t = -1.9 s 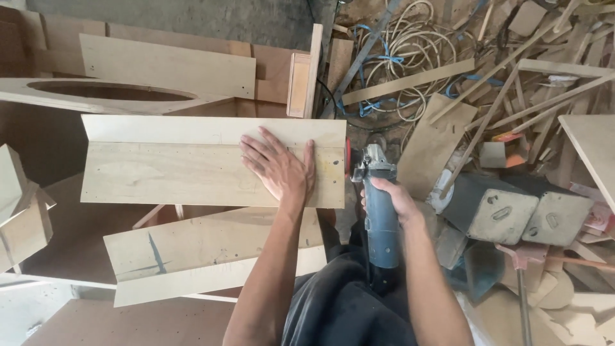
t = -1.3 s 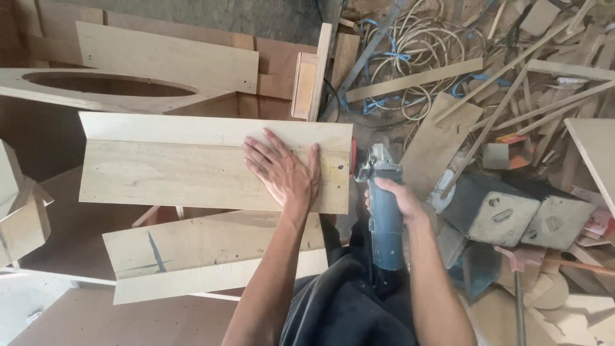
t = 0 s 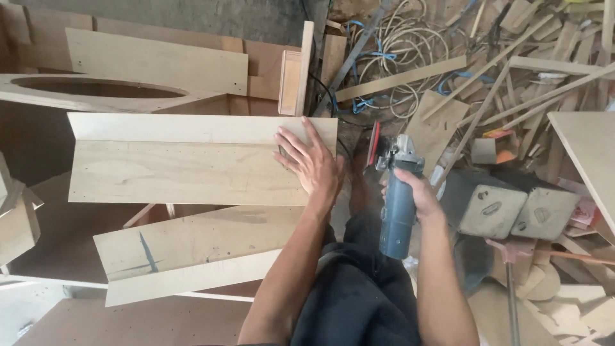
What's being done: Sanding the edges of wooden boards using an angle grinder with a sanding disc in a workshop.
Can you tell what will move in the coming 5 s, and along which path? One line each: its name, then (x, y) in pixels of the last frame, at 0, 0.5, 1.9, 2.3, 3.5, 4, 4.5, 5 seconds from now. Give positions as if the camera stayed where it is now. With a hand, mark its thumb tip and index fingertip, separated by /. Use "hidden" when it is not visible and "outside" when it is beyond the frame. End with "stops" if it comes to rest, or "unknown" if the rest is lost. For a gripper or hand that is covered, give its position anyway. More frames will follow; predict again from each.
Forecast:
blue angle grinder with red sanding disc: (400, 195) (372, 202) (384, 164) (418, 223) (453, 206) (477, 161) (499, 120) (430, 226)
angled plywood board with yellow stain: (204, 160) (205, 161) (204, 160) (202, 162) (232, 176) outside outside (8, 122)
left hand: (338, 163)/(302, 120) (306, 148)/(278, 126) (334, 157)/(289, 123) (332, 142)/(307, 122) (250, 199)/(262, 194) outside outside (256, 196)/(239, 214)
right hand: (384, 170)/(387, 180) (355, 176)/(358, 184) (370, 140)/(371, 149) (401, 194)/(411, 199) (447, 186)/(455, 180) unknown

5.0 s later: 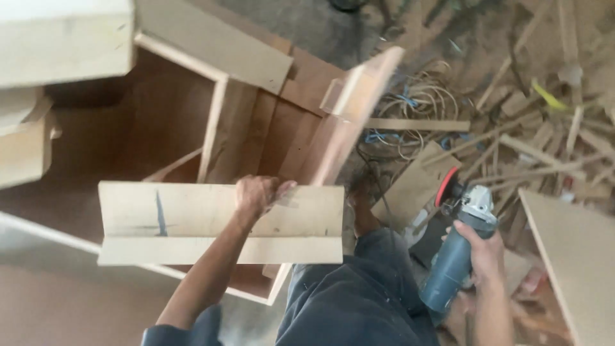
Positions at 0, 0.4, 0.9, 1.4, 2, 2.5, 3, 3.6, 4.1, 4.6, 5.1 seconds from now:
blue angle grinder with red sanding disc: (460, 246) (465, 272) (468, 263) (431, 249) (399, 234) (401, 242) (396, 270) (439, 266) (469, 266) (449, 249) (443, 209)
angled plywood board with dark cross mark: (221, 223) (249, 143) (275, 147) (267, 144) (267, 142) (267, 142) (263, 144) (292, 131) (267, 170) (285, 169) (292, 167)
left hand: (294, 182)/(270, 196) (328, 122)/(308, 121) (378, 189)/(361, 145) (355, 151)/(336, 138) (355, 152)/(326, 121) (355, 155)/(327, 122) (354, 147)/(326, 106) (252, 43)/(241, 82) (194, 200)/(160, 210) (385, 160)/(385, 137) (372, 154)/(331, 128)
right hand: (454, 222)/(464, 218) (456, 241)/(472, 246) (451, 237)/(462, 229) (416, 223)/(414, 221) (389, 207)/(386, 216) (390, 214)/(386, 222) (388, 240)/(382, 249) (442, 242)/(429, 251) (464, 236)/(461, 249) (438, 215)/(437, 221) (429, 185)/(426, 199)

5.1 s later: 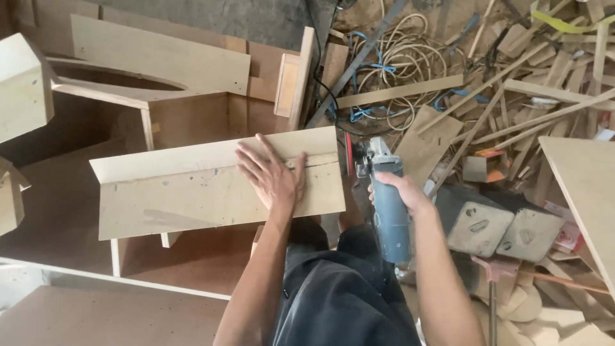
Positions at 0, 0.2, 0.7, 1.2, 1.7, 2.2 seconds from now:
blue angle grinder with red sanding disc: (388, 198) (383, 188) (381, 190) (380, 191) (411, 214) (474, 219)
left hand: (305, 153)/(258, 135) (303, 152)/(257, 134) (302, 150)/(257, 133) (301, 149)/(257, 132) (400, 285)/(405, 235) (456, 266)/(467, 220)
right hand: (366, 175)/(371, 188) (362, 167)/(367, 179) (361, 167)/(364, 180) (359, 170)/(361, 182) (409, 181)/(397, 195) (489, 189)/(475, 193)

